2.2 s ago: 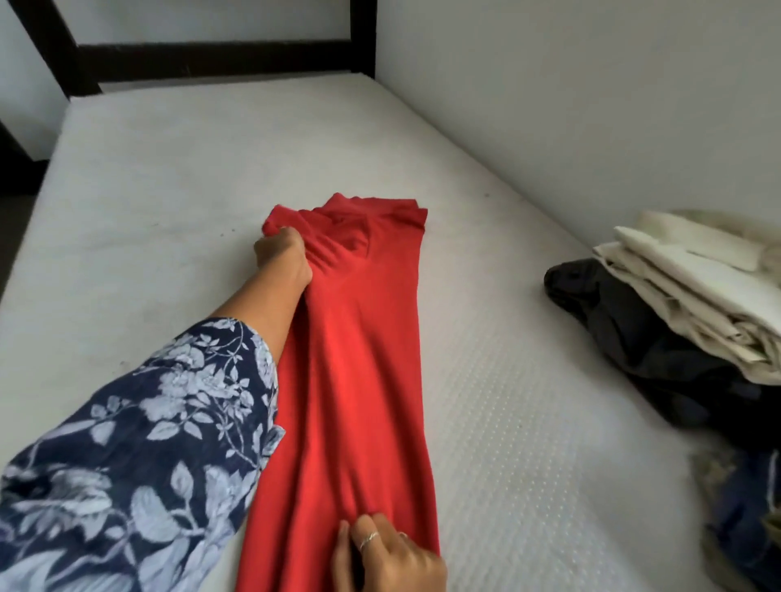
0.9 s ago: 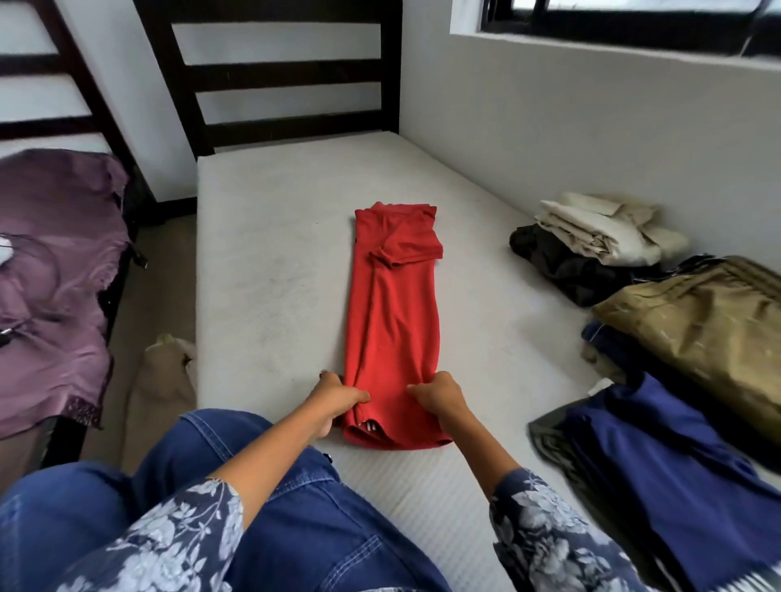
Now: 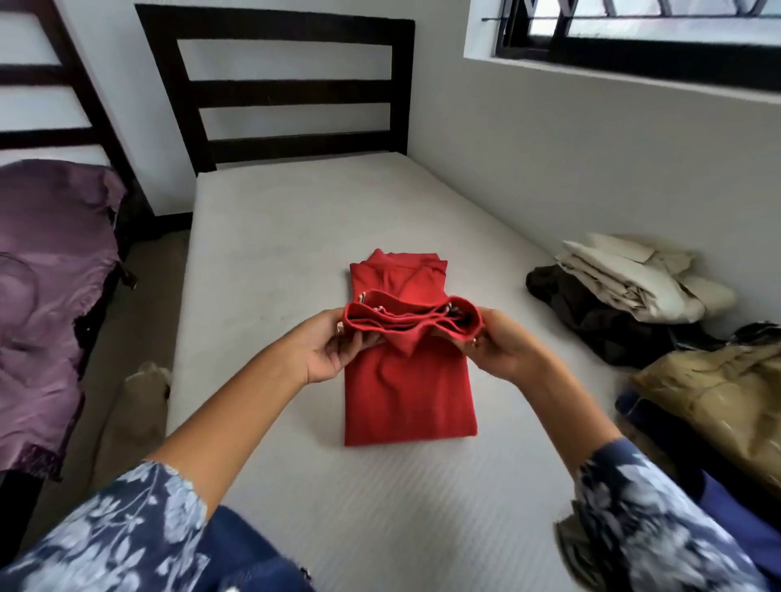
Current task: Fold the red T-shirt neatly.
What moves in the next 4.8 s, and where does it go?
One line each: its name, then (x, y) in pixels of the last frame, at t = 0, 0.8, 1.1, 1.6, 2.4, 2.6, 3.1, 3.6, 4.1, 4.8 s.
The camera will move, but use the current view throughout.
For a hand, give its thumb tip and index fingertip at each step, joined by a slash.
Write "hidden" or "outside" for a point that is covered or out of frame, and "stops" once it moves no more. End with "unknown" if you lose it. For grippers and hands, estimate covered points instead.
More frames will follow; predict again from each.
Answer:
red collared T-shirt: (409, 354) (410, 329) (413, 367) (401, 341) (405, 326) (442, 333) (608, 408) outside (777, 567) (777, 567)
left hand: (362, 310)/(380, 327) (407, 352)/(407, 330) (395, 373)/(408, 384) (349, 332)/(374, 345) (379, 272)/(381, 288) (368, 277)/(373, 289) (480, 360)/(474, 378) (645, 493)/(620, 505) (674, 500)/(637, 444) (438, 492)/(454, 416)
right hand: (456, 313)/(439, 318) (423, 413)/(413, 405) (421, 430)/(427, 420) (403, 267)/(403, 259) (417, 336)/(430, 322) (451, 313)/(466, 320) (687, 359)/(650, 361) outside outside (462, 519)/(521, 470)

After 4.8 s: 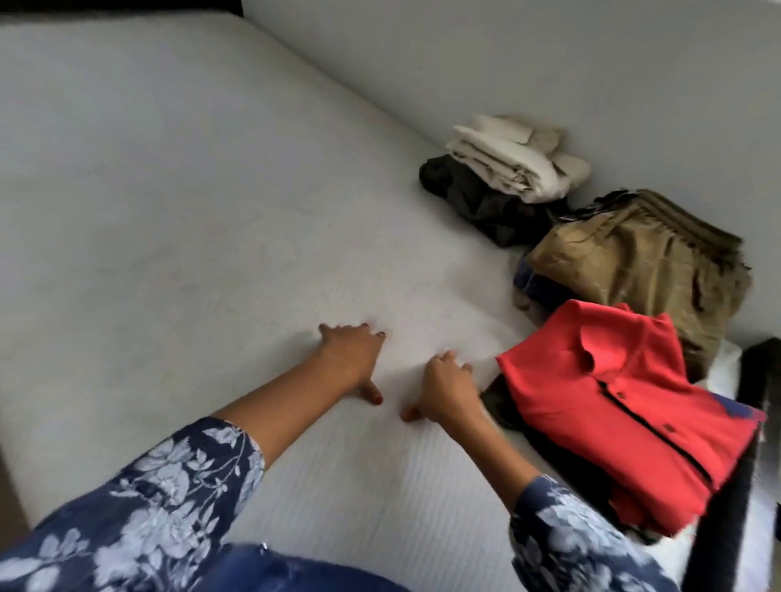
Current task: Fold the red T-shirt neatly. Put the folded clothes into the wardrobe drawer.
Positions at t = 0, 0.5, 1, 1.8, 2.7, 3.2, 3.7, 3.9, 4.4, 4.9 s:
left hand: (381, 405)/(379, 330) (368, 376)/(371, 351) (337, 404)/(366, 345) (710, 272)/(668, 216) unknown
right hand: (405, 418)/(445, 360) (404, 423)/(443, 367) (405, 413)/(418, 366) outside unknown

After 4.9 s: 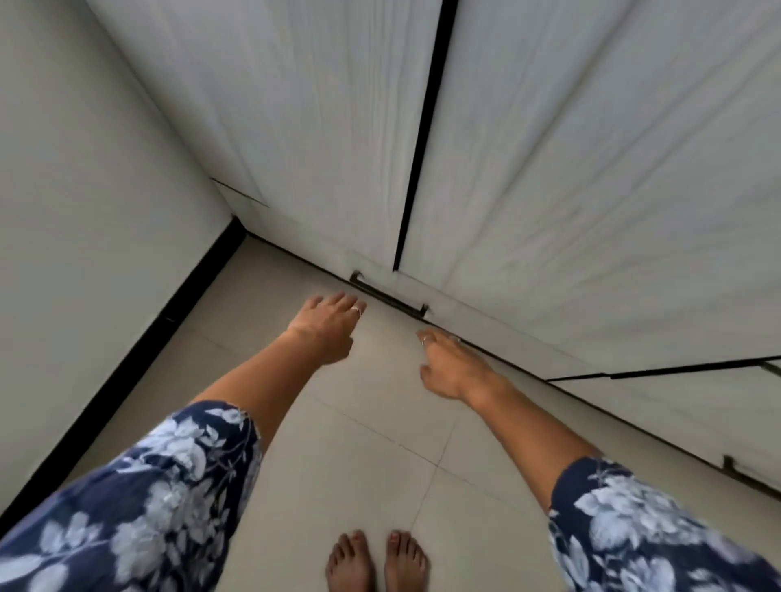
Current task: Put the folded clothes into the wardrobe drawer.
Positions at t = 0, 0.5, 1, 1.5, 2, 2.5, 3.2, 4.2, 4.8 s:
white wardrobe drawer with black handle: (390, 293) (390, 293) (383, 296) (369, 342) (356, 366) (331, 397) (314, 433) (437, 417) (437, 417)
left hand: (353, 332)/(365, 292) (372, 318)/(386, 285) (378, 332)/(383, 291) (333, 397)/(345, 363) (339, 435)/(328, 391) (312, 498)/(293, 458) (266, 581)/(246, 536) outside outside
right hand: (426, 361)/(420, 324) (404, 329)/(407, 296) (398, 340)/(403, 306) (374, 417)/(356, 376) (369, 467)/(378, 423) (340, 554)/(346, 494) outside/(303, 584) outside outside

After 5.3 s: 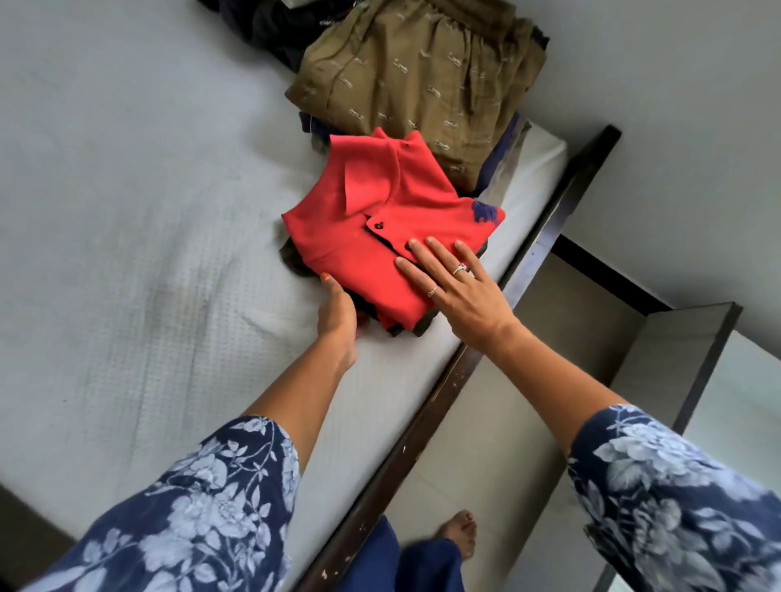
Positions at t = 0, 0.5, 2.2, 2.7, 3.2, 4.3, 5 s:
red collared T-shirt: (384, 226) (380, 202) outside outside outside outside outside
stack of folded navy and dark clothes: (364, 305) (361, 262) outside outside hidden (765, 451) (765, 451)
left hand: (323, 268)/(358, 291) (308, 220)/(376, 240) outside outside outside (780, 454)/outside outside
right hand: (458, 285)/(409, 254) (406, 279)/(412, 214) outside outside outside outside/(771, 503) outside

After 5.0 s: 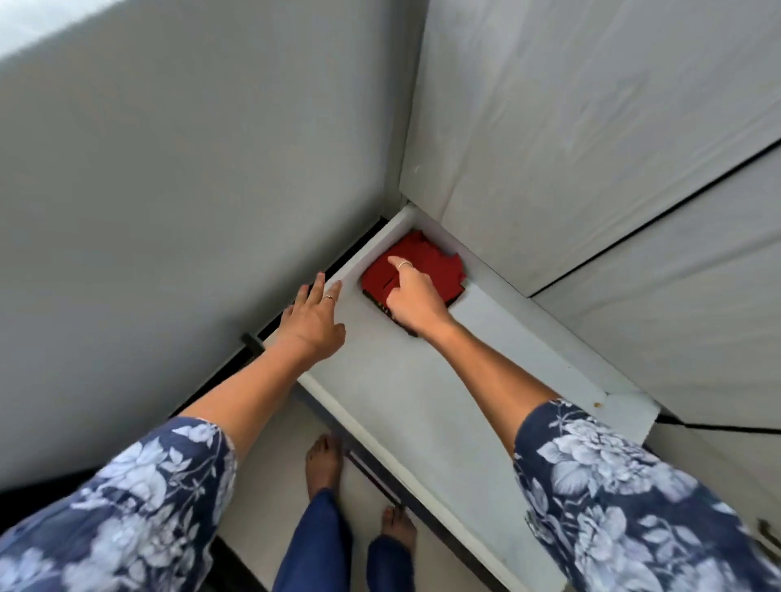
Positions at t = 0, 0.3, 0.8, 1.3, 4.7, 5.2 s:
clothes stack topped by brown patterned shorts: hidden hidden outside outside hidden (489, 361)
left hand: (339, 322)/(334, 275) (225, 374)/(198, 322) outside outside unknown
right hand: (403, 295)/(394, 260) (259, 357)/(243, 314) outside outside unknown

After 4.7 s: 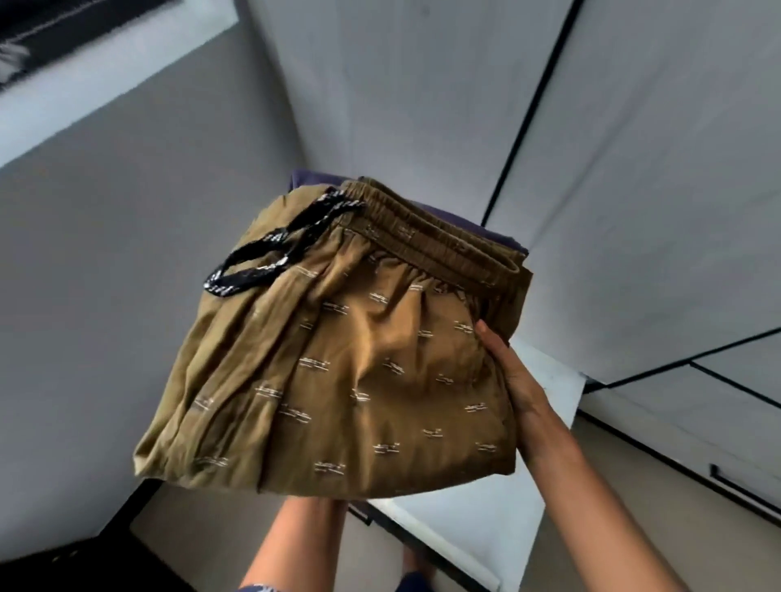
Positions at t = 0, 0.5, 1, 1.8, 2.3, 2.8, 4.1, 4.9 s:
clothes stack topped by brown patterned shorts: hidden (413, 360) (427, 372) (433, 354) (427, 360) (427, 360) hidden hidden

